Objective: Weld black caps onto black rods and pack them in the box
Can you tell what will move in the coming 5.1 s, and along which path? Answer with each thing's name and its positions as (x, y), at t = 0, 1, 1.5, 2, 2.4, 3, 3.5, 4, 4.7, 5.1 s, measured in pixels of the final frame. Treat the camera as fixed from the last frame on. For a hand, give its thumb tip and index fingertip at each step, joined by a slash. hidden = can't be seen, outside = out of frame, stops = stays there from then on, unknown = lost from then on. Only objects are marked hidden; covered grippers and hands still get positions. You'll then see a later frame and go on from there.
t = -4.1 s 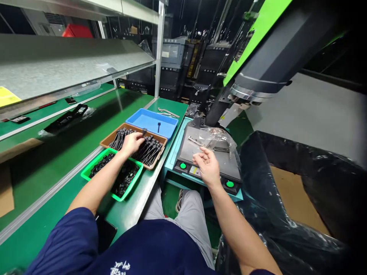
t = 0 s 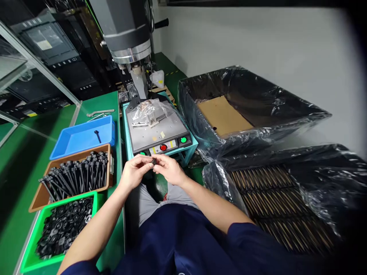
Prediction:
clear plastic film: (149, 112) (147, 109) (145, 107) (147, 108) (146, 107) (153, 104) (155, 101) (156, 105) (154, 109) (153, 111)
black round cap: (154, 160) (150, 103) (147, 104) stops
black rod: (157, 164) (150, 113) stops
left hand: (153, 164)/(153, 162) (140, 105)/(136, 105) (138, 103)/(134, 102) (140, 104)/(136, 103) (138, 103)/(135, 102) (144, 106)/(136, 104) (146, 106)/(136, 104) (149, 107)/(136, 105) (149, 109)/(134, 110) unknown
right hand: (153, 167)/(150, 155) (150, 104)/(148, 100) (146, 103)/(146, 104) (147, 103)/(148, 101) (145, 103)/(145, 104) (158, 96)/(157, 94) (166, 110)/(165, 104) (175, 86)/(172, 88) (175, 96)/(172, 101) (181, 109)/(177, 116)

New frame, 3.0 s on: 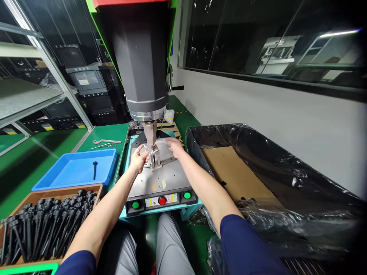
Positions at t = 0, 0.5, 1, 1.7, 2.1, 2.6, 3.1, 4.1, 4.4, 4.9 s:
clear plastic film: (159, 147) (163, 145) (163, 148) (160, 152) (159, 153) stops
right hand: (166, 142)/(165, 139) (172, 157)/(172, 149) (185, 135)/(181, 135) (183, 143)/(180, 147) (188, 158)/(182, 163) (188, 193)/(194, 185) (186, 196)/(194, 185) (186, 196)/(194, 185) (191, 190)/(193, 184) (162, 177)/(160, 173)

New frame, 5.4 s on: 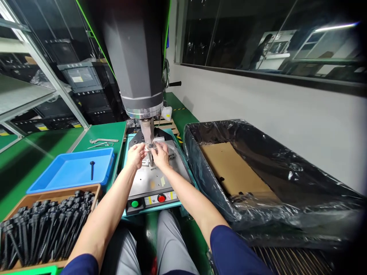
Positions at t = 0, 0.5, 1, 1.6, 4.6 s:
black round cap: (152, 147) (154, 155) (155, 180) (134, 191) hidden
black rod: (151, 157) (154, 161) (155, 187) (134, 208) hidden
left hand: (145, 142)/(142, 146) (142, 148)/(139, 152) (135, 169)/(131, 166) (134, 222)/(136, 215) (52, 251)/(60, 234)
right hand: (153, 149)/(154, 143) (150, 158)/(152, 153) (148, 189)/(152, 181) (125, 214)/(125, 207) (232, 255)/(232, 233)

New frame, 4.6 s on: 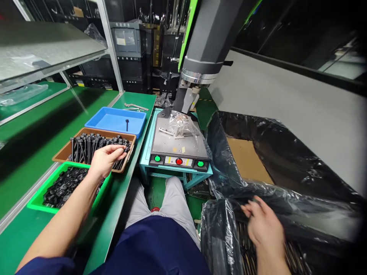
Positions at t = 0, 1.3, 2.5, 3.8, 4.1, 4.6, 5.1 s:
clear plastic film: (182, 125) (182, 125) (182, 125) (196, 119) (191, 123) (189, 121) (188, 123)
black round cap: (124, 149) (180, 159) (192, 158) hidden (194, 123) (186, 114) (186, 114)
black rod: hidden (183, 180) (193, 181) hidden (193, 133) (185, 122) (184, 123)
left hand: (125, 150)/(123, 147) (178, 158)/(173, 158) (189, 157)/(184, 157) (190, 124)/(183, 119) (191, 125)/(183, 121) (184, 118)/(178, 115) (182, 120)/(176, 118)
right hand: (239, 194)/(240, 188) (179, 161)/(175, 161) (187, 158)/(186, 161) unknown

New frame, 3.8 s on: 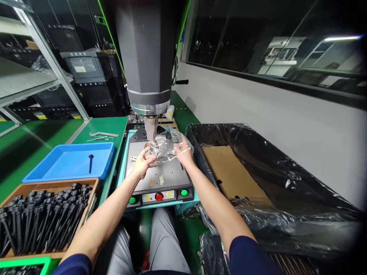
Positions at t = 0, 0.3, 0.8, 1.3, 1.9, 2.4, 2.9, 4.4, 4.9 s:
clear plastic film: (165, 147) (159, 153) (156, 152) (157, 153) (160, 160) (159, 161) (159, 157) (156, 155) (156, 155)
black round cap: hidden (163, 152) (153, 143) stops
black rod: hidden (165, 162) (154, 152) (153, 153) stops
left hand: (156, 156)/(151, 148) (157, 160)/(151, 151) (147, 153)/(143, 146) (146, 155)/(142, 149) (154, 170)/(150, 164) (151, 169)/(148, 167) (140, 148)/(140, 151) (124, 187)/(115, 182) (129, 199)/(123, 194)

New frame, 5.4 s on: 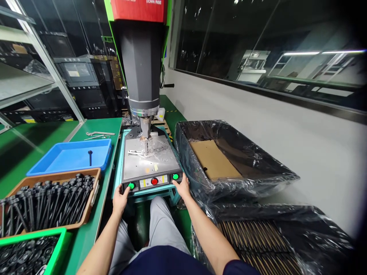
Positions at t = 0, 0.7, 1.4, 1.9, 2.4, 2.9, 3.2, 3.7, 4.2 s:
black round cap: (148, 136) (148, 136) (148, 136) (147, 137) (146, 167) (137, 181) (121, 192) (91, 216) hidden
black rod: (146, 147) (146, 147) (146, 147) (147, 146) (148, 174) (139, 185) (126, 196) (103, 221) hidden
left hand: (128, 186)/(124, 183) (125, 178)/(122, 176) (144, 139)/(142, 141) (142, 134)/(139, 130) unknown
right hand: (174, 181)/(182, 172) (177, 178)/(181, 172) (146, 170)/(141, 166) (146, 137)/(146, 134) (142, 169)/(146, 165) (131, 187)/(139, 179) (117, 200)/(124, 182) (89, 225)/(97, 212) outside/(9, 271)

